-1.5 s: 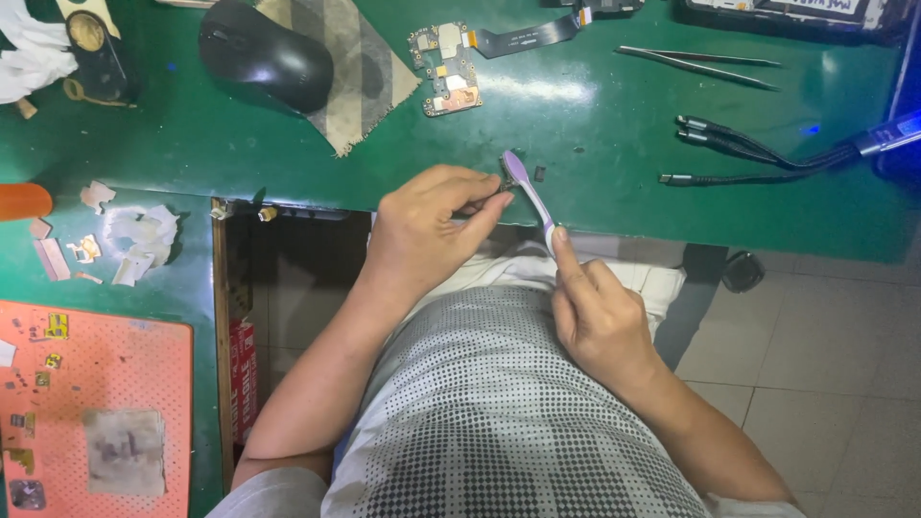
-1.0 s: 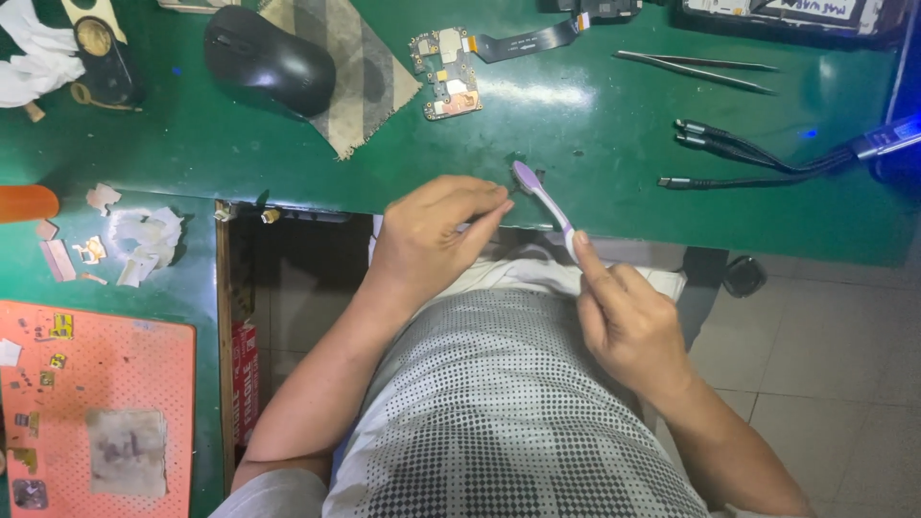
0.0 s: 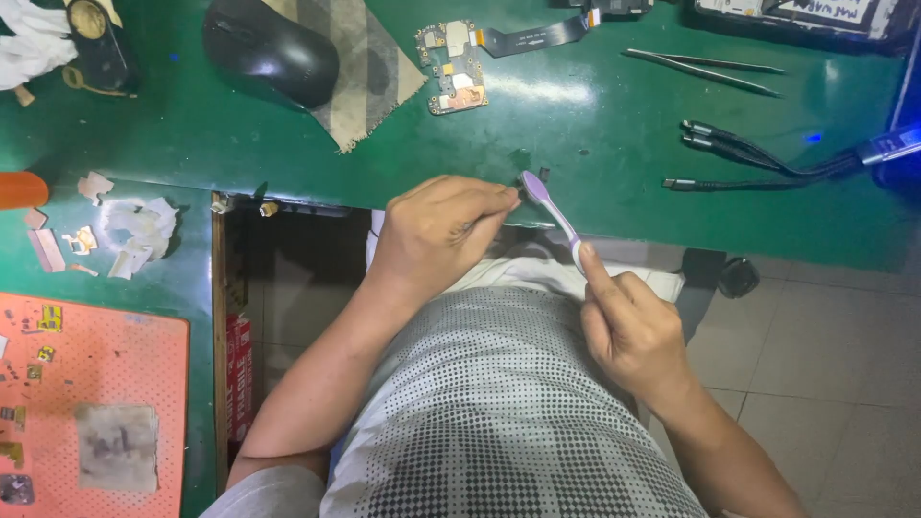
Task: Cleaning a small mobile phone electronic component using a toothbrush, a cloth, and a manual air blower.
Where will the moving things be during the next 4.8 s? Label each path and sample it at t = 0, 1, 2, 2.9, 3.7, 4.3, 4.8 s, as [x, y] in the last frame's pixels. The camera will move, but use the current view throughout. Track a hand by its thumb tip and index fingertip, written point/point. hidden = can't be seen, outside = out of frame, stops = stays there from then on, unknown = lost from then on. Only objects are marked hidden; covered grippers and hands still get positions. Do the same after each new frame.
purple and white toothbrush: [570, 232] [573, 229] [564, 231] [404, 170] [160, 148] stops
small charging port board: [520, 191] [521, 188] [515, 184] hidden hidden [481, 178] [477, 180]
crumpled white tissue: [30, 48] [30, 48] [30, 48] [30, 48] [3, 55] [631, 165] [515, 162]
left hand: [510, 203]/[517, 208] [514, 198]/[517, 201] [510, 197]/[510, 190] [497, 219]/[505, 207] [434, 207]/[443, 200] [475, 199]/[457, 189] [471, 196]/[454, 189]
right hand: [600, 296]/[586, 256] [601, 296]/[585, 254] [590, 294]/[578, 252] [453, 217]/[423, 171] [13, 36]/[11, 59] [668, 185]/[654, 177] [543, 170]/[539, 177]

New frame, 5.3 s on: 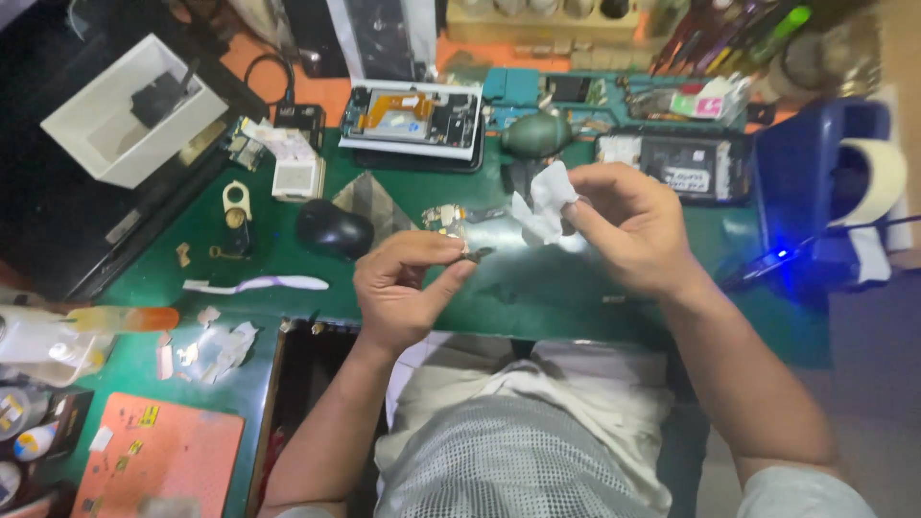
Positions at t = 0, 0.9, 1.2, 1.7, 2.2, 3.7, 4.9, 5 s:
small charging port board: [476, 253] [570, 135] [577, 152] [578, 155] [584, 152] [581, 158] [566, 163] [571, 166]
crumpled white tissue: [543, 204] [583, 170] [585, 176] [583, 172] [580, 165] [577, 265] stops
multi-head charging cable with blue-lit tester: [737, 279] [737, 279] [737, 279] [737, 279] [737, 279] [737, 279] [840, 352] [867, 322]
left hand: [476, 267]/[456, 253] [568, 150]/[565, 131] [583, 165]/[576, 136] [579, 162]/[574, 144] [579, 155]/[578, 149] [563, 169]/[577, 150] [556, 166]/[562, 158] [559, 171]/[565, 162]
right hand: [566, 211]/[559, 188] [611, 146]/[591, 130] [594, 157]/[593, 151] [594, 164]/[591, 158] [593, 165]/[593, 151] [656, 109]/[665, 129] [836, 384]/[846, 361] [778, 352]/[789, 328]

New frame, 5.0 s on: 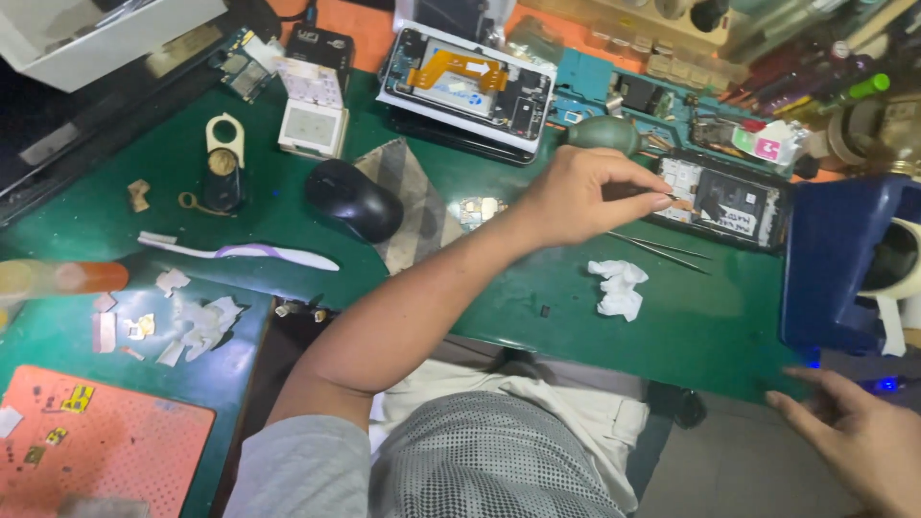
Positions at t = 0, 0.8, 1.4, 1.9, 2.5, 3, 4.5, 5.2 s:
small charging port board: [673, 197] [658, 128] [693, 219] [690, 220] [690, 220] [683, 222] [660, 234] [680, 229]
green rubber air blower: [602, 137] [655, 98] [809, 222] [804, 226] [798, 226] [774, 233] [741, 214] [815, 250]
left hand: [660, 200]/[666, 190] [650, 135]/[650, 113] [685, 228]/[683, 216] [682, 228]/[681, 217] [682, 229]/[681, 217] [679, 232]/[675, 223] [670, 256]/[679, 183] [686, 240]/[667, 217]
right hand: [778, 399]/[788, 376] [660, 118]/[680, 61] [896, 198]/[849, 185] [885, 211]/[838, 197] [878, 212]/[833, 198] [852, 194]/[816, 218] [800, 173]/[745, 187] outside/[852, 233]

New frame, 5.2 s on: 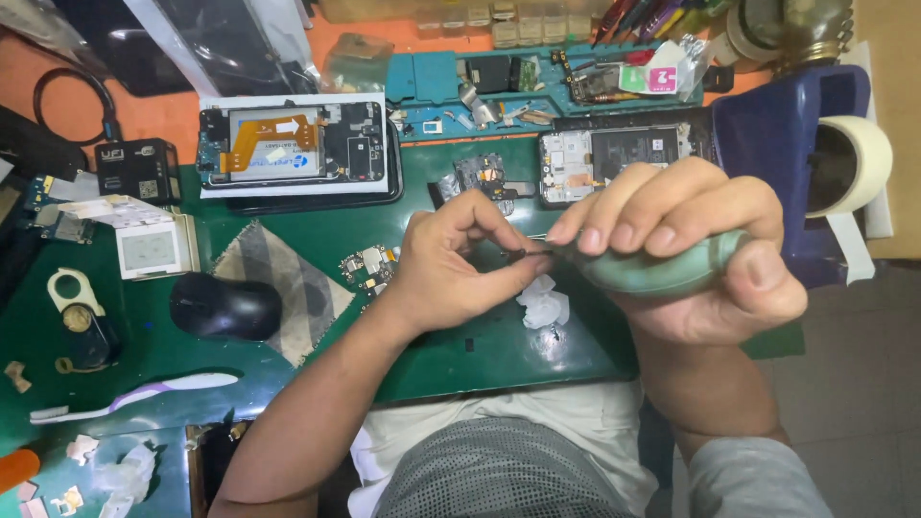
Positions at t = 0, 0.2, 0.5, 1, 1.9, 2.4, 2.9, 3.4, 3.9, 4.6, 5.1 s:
small charging port board: [532, 253] [529, 252] [522, 256] [523, 257] [526, 259] [549, 259] [547, 259] [549, 256] [495, 229] [480, 185] [445, 158]
green rubber air blower: [656, 265] [640, 263] [624, 264] [614, 265] [614, 265] [666, 236] [649, 243] [640, 277] [572, 223] [546, 176] [547, 172]
left hand: [546, 261]/[510, 247] [544, 261]/[508, 248] [545, 262]/[506, 250] [535, 260]/[506, 250] [541, 259]/[511, 252] [550, 271]/[525, 267] [548, 261]/[528, 268] [554, 272]/[525, 271] [507, 256]/[469, 238] [486, 198]/[462, 194] [454, 171]/[416, 178]
right hand: [745, 256]/[663, 258] [724, 249]/[642, 252] [697, 263]/[629, 254] [675, 260]/[608, 252] [675, 266]/[613, 262] [740, 204]/[664, 220] [708, 223]/[625, 231] [713, 254]/[677, 276] [520, 243]/[519, 223] [501, 186]/[504, 189] [530, 188]/[523, 151]

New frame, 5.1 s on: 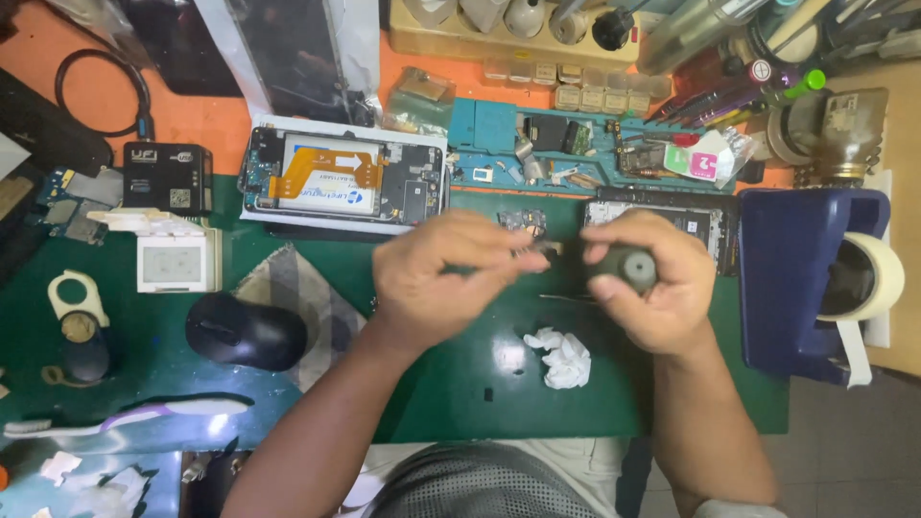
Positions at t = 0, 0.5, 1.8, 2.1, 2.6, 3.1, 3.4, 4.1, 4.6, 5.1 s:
small charging port board: [538, 250] [447, 192] [520, 427] [529, 429] [575, 373] [559, 371] [535, 366] [542, 370] [534, 385] [537, 384]
green rubber air blower: [623, 269] hidden hidden [509, 110] stops
phone motherboard with black flex cable: [392, 308] [392, 308] [392, 308] [392, 308] [449, 301] [418, 320] [428, 343] [433, 349] stops
left hand: [542, 261]/[509, 267] [455, 225]/[415, 217] [517, 458]/[523, 450] [535, 457]/[534, 434] [495, 342]/[488, 323] [516, 375]/[514, 362] [527, 411]/[528, 389] [516, 410]/[516, 384] stops

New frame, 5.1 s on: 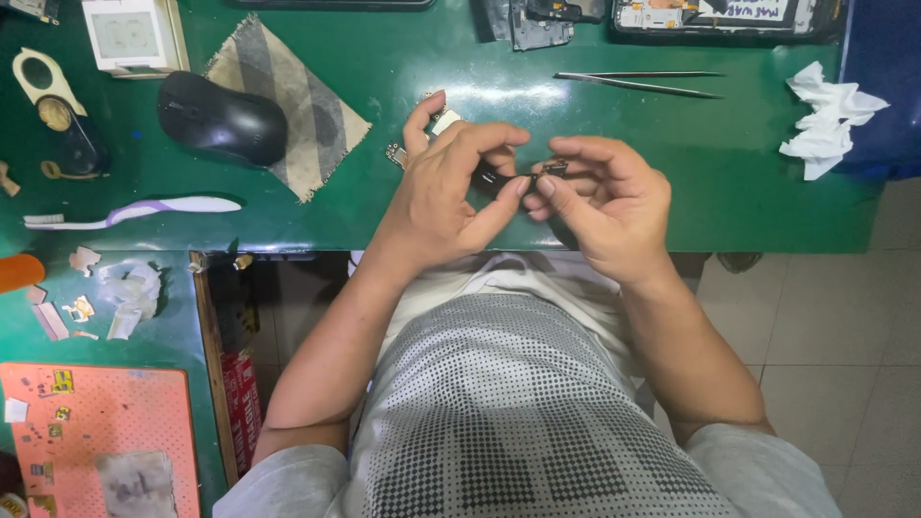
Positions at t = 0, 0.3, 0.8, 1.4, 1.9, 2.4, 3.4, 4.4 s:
small charging port board: [551, 170] [552, 172] [554, 174] [555, 164] [573, 172] [573, 161] [550, 143] [550, 143]
multi-head charging cable with blue-lit tester: [913, 176] [913, 176] [913, 176] [913, 176] [913, 176] [913, 176] outside [742, 178]
phone motherboard with black flex cable: [433, 135] [429, 137] [427, 137] [439, 142] [417, 162] [429, 177] [440, 179] [423, 168]
left hand: [523, 181]/[521, 142] [522, 183]/[522, 144] [523, 183]/[524, 145] [475, 151]/[463, 84] [457, 185]/[436, 142] [467, 178]/[446, 115] [468, 182]/[460, 143] [518, 205]/[504, 201]
right hand: [541, 187]/[555, 150] [542, 188]/[552, 162] [545, 189]/[556, 167] [551, 183]/[567, 140] [565, 193]/[578, 160] [583, 176]/[596, 127] outside [679, 214]/[696, 193]

